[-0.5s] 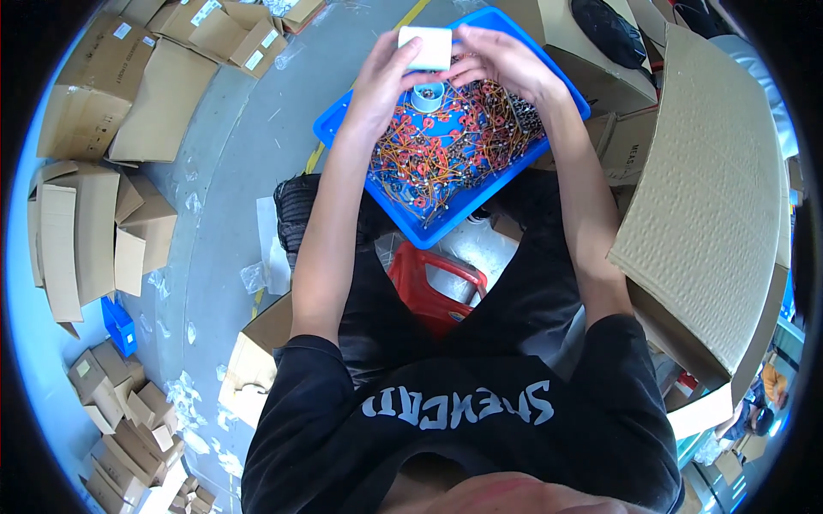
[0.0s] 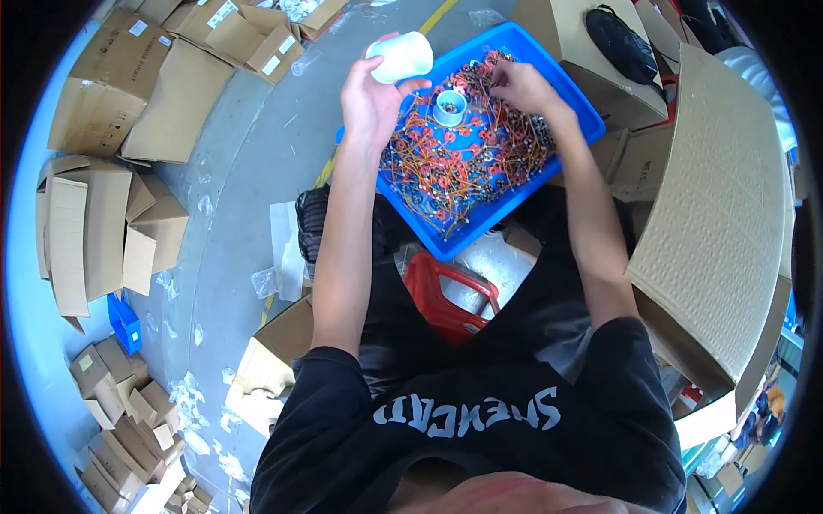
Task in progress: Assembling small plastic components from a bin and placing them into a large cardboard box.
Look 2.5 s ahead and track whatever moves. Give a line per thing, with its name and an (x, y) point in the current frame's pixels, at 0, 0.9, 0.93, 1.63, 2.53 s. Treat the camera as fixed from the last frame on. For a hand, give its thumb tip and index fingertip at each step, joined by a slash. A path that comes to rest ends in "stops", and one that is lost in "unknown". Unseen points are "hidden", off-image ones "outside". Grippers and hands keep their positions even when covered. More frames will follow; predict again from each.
pale blue cylindrical plastic housing: (400, 58) (421, 89) (420, 89) (391, 72) (400, 66)
small component with orange wire: hidden (513, 68) (506, 73) (441, 83) (434, 55)
left hand: (376, 55)/(399, 38) (392, 59)/(431, 62) (394, 60)/(432, 63) (356, 59)/(389, 41) (362, 62)/(393, 34)
right hand: (494, 92)/(495, 82) (523, 54)/(519, 55) (525, 50)/(519, 51) (447, 93)/(441, 64) (433, 76)/(441, 47)

